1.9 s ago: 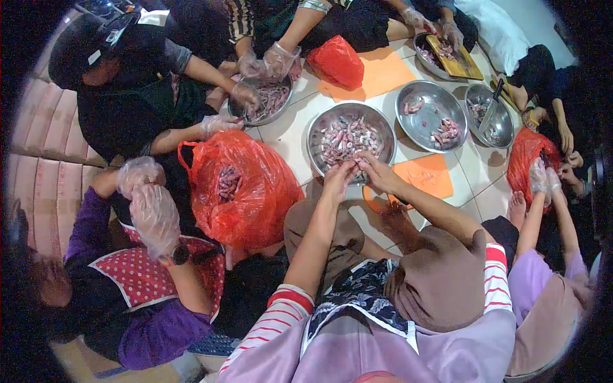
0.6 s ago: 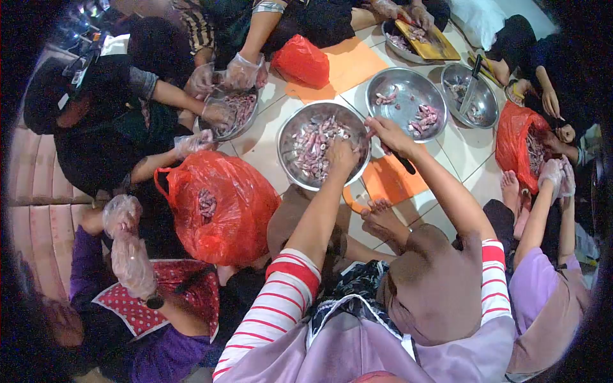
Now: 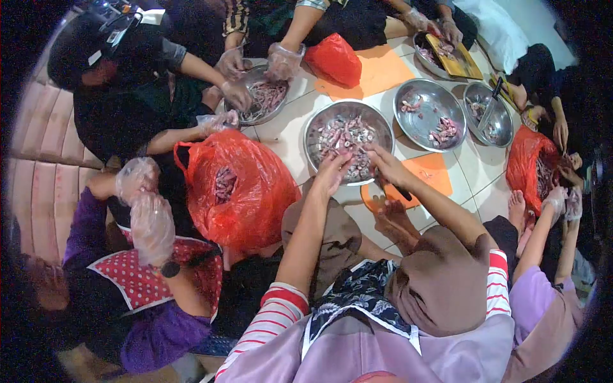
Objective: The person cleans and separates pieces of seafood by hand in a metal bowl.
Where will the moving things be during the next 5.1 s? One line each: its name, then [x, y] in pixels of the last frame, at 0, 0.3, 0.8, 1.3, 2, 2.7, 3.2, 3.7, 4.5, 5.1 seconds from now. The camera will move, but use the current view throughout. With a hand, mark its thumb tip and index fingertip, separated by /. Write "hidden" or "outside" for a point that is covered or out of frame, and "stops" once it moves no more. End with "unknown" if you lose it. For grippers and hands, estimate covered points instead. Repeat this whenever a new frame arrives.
black-handled knife: [382, 175] [374, 172] [374, 167] [374, 173] [366, 177] [375, 153] [375, 168] [372, 177] stops
small pink squid piece: [343, 155] [345, 158] [346, 151] [355, 153] [352, 162] [351, 173] [346, 158] [349, 158] [357, 162] [350, 157]
left hand: [347, 155]/[345, 150] [348, 159]/[346, 151] [349, 157]/[340, 139] [355, 160]/[355, 156] [349, 162]/[354, 159] [352, 164]/[356, 164] [345, 157]/[348, 154] [346, 158]/[348, 156] [354, 163]/[357, 163] [344, 157]/[346, 155]
right hand: [371, 154]/[365, 149] [366, 158]/[361, 145] [371, 156]/[363, 151] [367, 159]/[364, 149] [360, 167]/[353, 156] [369, 143]/[368, 149] [363, 155]/[354, 141] [361, 161]/[353, 151] [359, 153]/[360, 156] [362, 161]/[356, 144]

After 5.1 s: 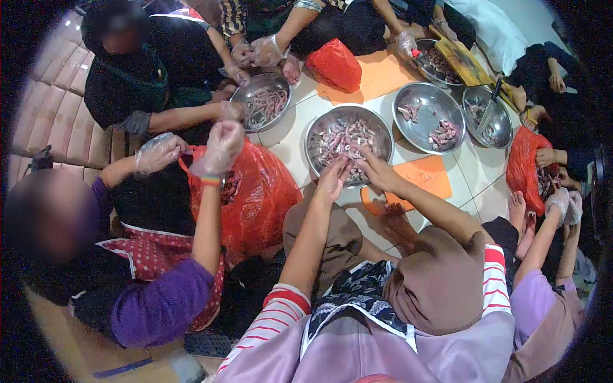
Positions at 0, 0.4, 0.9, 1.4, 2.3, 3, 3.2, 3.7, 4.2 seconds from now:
black-handled knife: [372, 176] [369, 180] [370, 176] [372, 179] [383, 171] [374, 183] [373, 181] [383, 178] [374, 182]
small pink squid piece: [350, 159] [349, 159] [353, 167] [349, 161] [359, 171] [353, 165] [356, 166] [350, 163] [352, 161]
left hand: [344, 160]/[346, 158] [348, 162]/[350, 161] [348, 162]/[352, 162] [346, 162]/[346, 159] [360, 172]/[364, 170] [350, 166]/[350, 162] [353, 168]/[353, 166] [348, 163]/[351, 158] [348, 163]/[351, 163]
right hand: [360, 163]/[355, 146] [357, 163]/[354, 154] [362, 150]/[361, 160] [358, 164]/[353, 150] [370, 147]/[373, 154] [362, 167]/[358, 156] [360, 167]/[359, 159] [367, 157]/[371, 149] [361, 166]/[354, 154]

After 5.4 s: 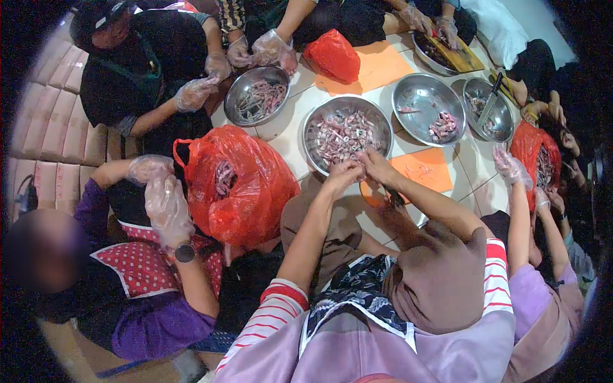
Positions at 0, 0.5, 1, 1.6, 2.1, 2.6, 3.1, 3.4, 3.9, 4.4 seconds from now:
black-handled knife: [376, 178] [389, 164] [390, 163] [371, 166] [373, 170] [378, 171] [384, 158] [371, 170] [373, 173] [387, 165]
small pink squid piece: hidden hidden [339, 132] [350, 149] [352, 149] [360, 150] [348, 150] [348, 148] [353, 155] [354, 158]
left hand: [362, 168]/[364, 170] [341, 134]/[343, 124] [341, 127]/[346, 127] [349, 151]/[354, 150] [352, 153]/[351, 151] [362, 156]/[360, 156] [348, 150]/[351, 146] [349, 154]/[351, 147] [352, 158]/[353, 155] [355, 160]/[358, 155]
right hand: [361, 153]/[365, 156] [372, 139]/[373, 141] [376, 138]/[372, 138] [363, 154]/[357, 139] [365, 155]/[357, 142] [364, 147]/[365, 142] [370, 136]/[369, 135] [361, 154]/[354, 138] [359, 155]/[357, 147] [367, 140]/[370, 136]

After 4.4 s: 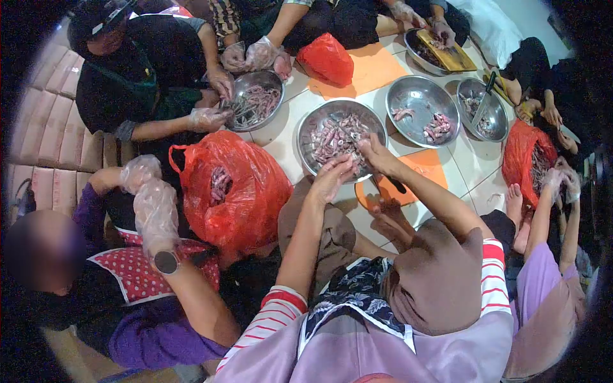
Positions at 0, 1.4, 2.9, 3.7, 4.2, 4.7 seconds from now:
black-handled knife: [381, 168] [366, 177] [372, 175] [393, 166] [365, 172] [369, 174]
small pink squid piece: hidden hidden hidden [346, 127] [340, 149] [345, 152]
left hand: [350, 163]/[352, 158] [340, 158]/[341, 154] [351, 165]/[353, 166] [352, 134]/[351, 129] [339, 155]/[340, 151] [346, 158]/[341, 154]
right hand: [361, 143]/[364, 139] [353, 159]/[348, 142] [351, 157]/[355, 155] [380, 138]/[376, 141] [355, 156]/[346, 140] [358, 159]/[351, 145]

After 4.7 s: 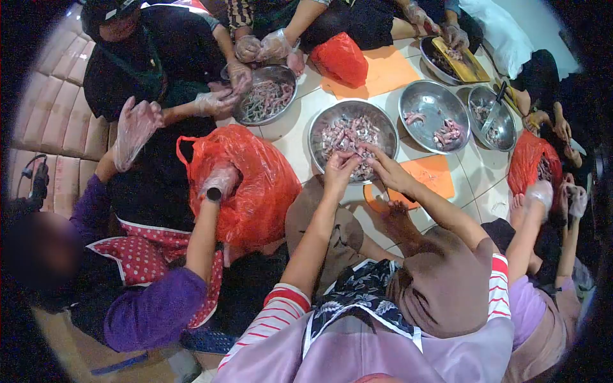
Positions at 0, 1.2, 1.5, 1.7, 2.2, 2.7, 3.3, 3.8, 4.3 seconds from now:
left hand: [358, 159]/[353, 155] [353, 158]/[352, 153] [358, 162]/[356, 159] [362, 165]/[361, 162] [357, 159]/[358, 154] [361, 166]/[360, 163] [358, 162]/[359, 158] [355, 161]/[353, 159] [367, 170]/[368, 167]
right hand: [371, 161]/[364, 146] [368, 160]/[363, 148] [366, 161]/[362, 152] [367, 159]/[366, 153] [372, 153]/[373, 152] [365, 159]/[366, 154] [378, 146]/[377, 150] [364, 162]/[361, 157] [366, 156]/[364, 161]

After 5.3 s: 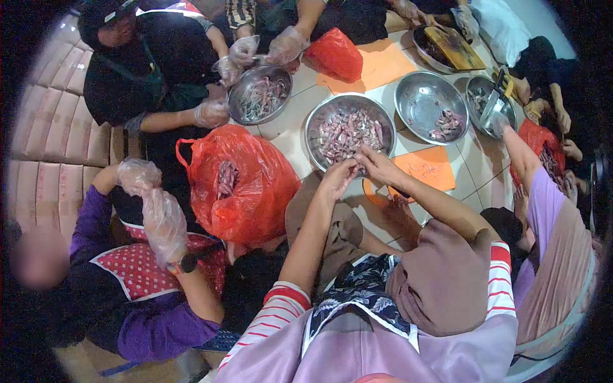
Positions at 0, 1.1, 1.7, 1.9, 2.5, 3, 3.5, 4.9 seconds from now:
black-handled knife: [378, 175] [400, 162] [401, 161] [381, 161] [378, 168] [382, 172] [396, 161] [386, 162]
small pink squid piece: hidden hidden [368, 129] [354, 139] [359, 147] [364, 154] [355, 153] [365, 154]
left hand: [353, 159]/[355, 159] [377, 134]/[372, 130] [367, 130]/[372, 123] [357, 147]/[362, 140] [357, 154]/[355, 152] [364, 158]/[361, 152] [356, 154]/[356, 150] [361, 156]/[361, 157]
right hand: [357, 158]/[359, 157] [393, 133]/[392, 136] [388, 136]/[386, 125] [371, 146]/[367, 128] [365, 154]/[360, 142] [367, 147]/[368, 147] [382, 130]/[380, 133] [371, 159]/[372, 155]

